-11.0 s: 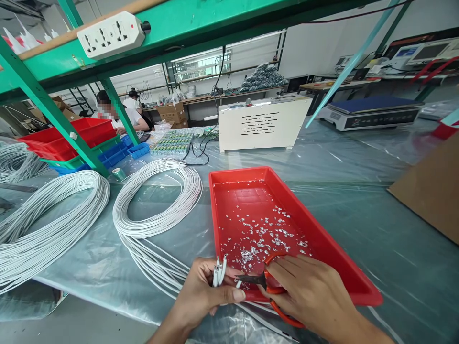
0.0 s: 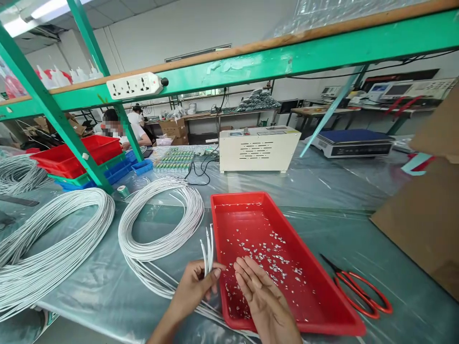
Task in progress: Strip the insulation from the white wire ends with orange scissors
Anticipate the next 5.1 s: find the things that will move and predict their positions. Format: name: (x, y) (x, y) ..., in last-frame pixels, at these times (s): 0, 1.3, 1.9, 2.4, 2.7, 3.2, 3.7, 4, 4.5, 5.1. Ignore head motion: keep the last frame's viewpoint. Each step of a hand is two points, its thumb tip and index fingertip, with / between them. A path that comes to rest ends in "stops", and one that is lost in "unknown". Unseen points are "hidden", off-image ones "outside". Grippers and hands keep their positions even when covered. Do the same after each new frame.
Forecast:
orange-handled scissors: (355, 287) (351, 280) (331, 253) (271, 268) (271, 272) (270, 274) (272, 275) (271, 277) (271, 276) (269, 282)
bunch of white wires: (209, 260) (229, 249) (227, 249) (229, 254) (232, 256) (235, 259) (236, 261) (233, 263) (235, 264) (238, 268)
left hand: (221, 268)/(226, 267) (236, 251)/(239, 264) (243, 246)/(242, 247) (243, 250)/(245, 261) (247, 253)/(247, 268) (251, 258)/(250, 270) (252, 261)/(251, 275) (255, 268)/(249, 272) (252, 263)/(253, 274) (250, 266)/(250, 272)
right hand: (257, 279)/(250, 259) (366, 293)/(361, 285) (314, 247)/(315, 243) (256, 270)/(277, 272) (255, 275)/(275, 277) (254, 277)/(277, 279) (255, 278)/(280, 280) (254, 280)/(279, 283) (256, 277)/(279, 282) (253, 283)/(273, 287)

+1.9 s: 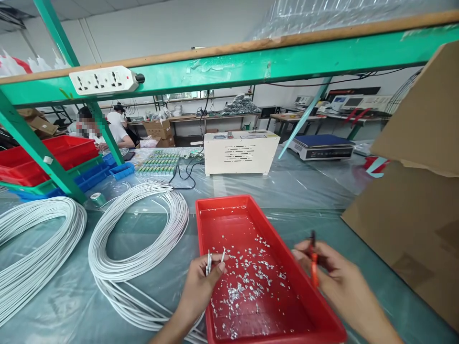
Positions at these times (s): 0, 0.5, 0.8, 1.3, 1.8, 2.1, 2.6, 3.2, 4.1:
orange-handled scissors: (314, 263) (257, 281) (257, 285) (256, 288) (259, 290) (257, 293) (258, 291) (255, 298) (259, 286)
bunch of white wires: (211, 265) (213, 271) (216, 273) (220, 277) (221, 278) (217, 280) (220, 282) (223, 286) (224, 285)
left hand: (228, 261)/(227, 260) (228, 266)/(230, 277) (232, 269)/(232, 286) (236, 274)/(235, 287) (237, 277)/(237, 293) (241, 285)/(235, 289) (237, 280)/(238, 293) (235, 283)/(236, 289) (234, 283)/(237, 286)
right hand: (298, 257)/(298, 251) (242, 285)/(263, 284) (240, 291)/(261, 291) (240, 293)/(264, 293) (240, 295)/(266, 295) (240, 298)/(265, 298) (242, 294)/(266, 296) (239, 302)/(260, 303) (239, 289)/(240, 282)

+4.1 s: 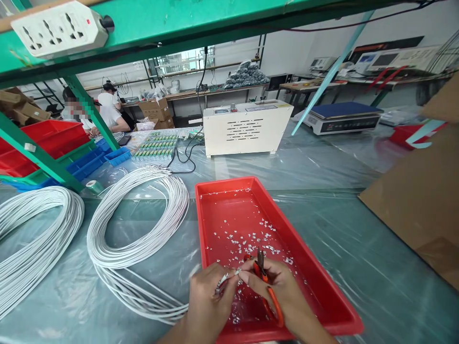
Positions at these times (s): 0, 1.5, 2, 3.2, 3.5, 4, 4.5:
bunch of white wires: (224, 279) (212, 273) (214, 275) (217, 279) (217, 279) (221, 281) (219, 278)
left hand: (235, 277)/(238, 280) (230, 267)/(229, 285) (233, 270)/(234, 288) (234, 277)/(235, 284) (235, 276)/(235, 284) (238, 280)/(239, 287) (238, 277)/(239, 287)
right hand: (241, 282)/(241, 275) (240, 284)/(265, 291) (240, 282)/(264, 290) (238, 285)/(239, 274) stops

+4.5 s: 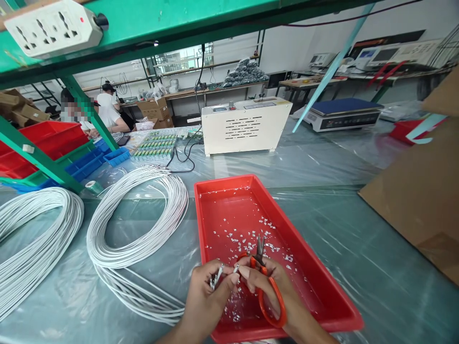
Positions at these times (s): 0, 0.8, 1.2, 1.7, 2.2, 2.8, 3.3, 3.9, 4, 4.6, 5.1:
bunch of white wires: (217, 277) (219, 277) (219, 276) (219, 279) (219, 274) (218, 282) (217, 274) (221, 282) (227, 286) (221, 275) (219, 276)
left hand: (237, 275)/(238, 285) (237, 274)/(241, 286) (236, 273)/(238, 280) (238, 279)/(240, 286) (236, 271)/(241, 294) (230, 280)/(238, 275) (234, 270)/(236, 283) (235, 283)/(242, 281) (230, 286)/(242, 281) (242, 278)/(240, 280) (235, 274)/(234, 285)
right hand: (240, 275)/(240, 273) (239, 277)/(241, 271) (241, 279)/(241, 270) (242, 279)/(239, 278) (241, 276)/(243, 270) (236, 279)/(245, 285) (243, 277)/(239, 269) (244, 280)/(246, 280) (243, 280)/(246, 280) (244, 277)/(247, 272) (240, 278)/(246, 275)

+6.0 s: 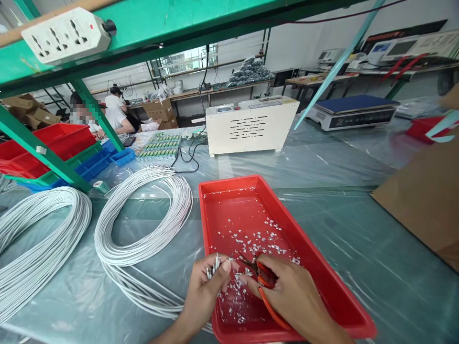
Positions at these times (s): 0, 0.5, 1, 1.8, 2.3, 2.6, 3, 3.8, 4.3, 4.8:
orange-handled scissors: (262, 278) (261, 284) (262, 284) (262, 284) (260, 285) (270, 276) (270, 277) (270, 275) (271, 278) (272, 271)
bunch of white wires: (214, 268) (220, 274) (222, 276) (225, 285) (223, 282) (221, 280) (227, 283) (225, 282) (236, 287) (226, 281)
left hand: (229, 262)/(236, 271) (239, 270)/(242, 283) (239, 271)/(246, 287) (240, 283)/(245, 287) (240, 282)/(243, 285) (236, 276)/(241, 276) (236, 279)/(241, 278) (238, 279)/(242, 283) (235, 283)/(243, 283) (243, 279)/(249, 287)
right hand: (248, 278)/(267, 281) (246, 286)/(269, 291) (246, 282)/(267, 288) (250, 280)/(265, 288) (249, 283)/(263, 289) (246, 282)/(248, 279) (243, 273)/(242, 270) (244, 276)/(251, 285) (247, 282)/(250, 280) (248, 277)/(250, 277)

